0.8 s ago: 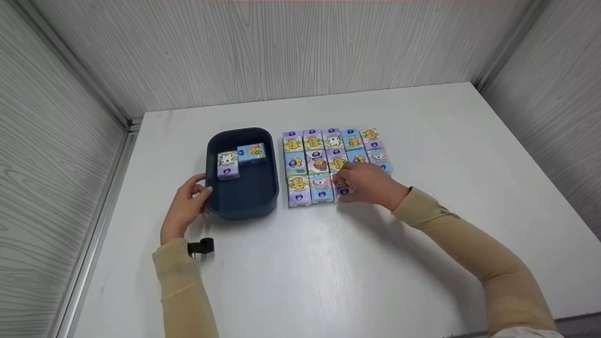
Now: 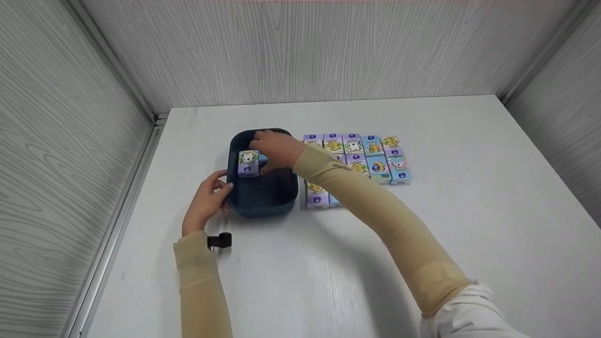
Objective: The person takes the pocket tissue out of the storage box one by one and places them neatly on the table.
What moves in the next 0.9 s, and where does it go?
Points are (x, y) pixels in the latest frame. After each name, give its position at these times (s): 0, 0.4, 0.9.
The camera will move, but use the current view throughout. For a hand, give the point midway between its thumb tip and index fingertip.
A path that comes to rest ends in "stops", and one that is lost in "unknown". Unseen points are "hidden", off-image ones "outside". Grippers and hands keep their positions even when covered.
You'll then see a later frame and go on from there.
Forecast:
right hand: (254, 158) (242, 165) unknown

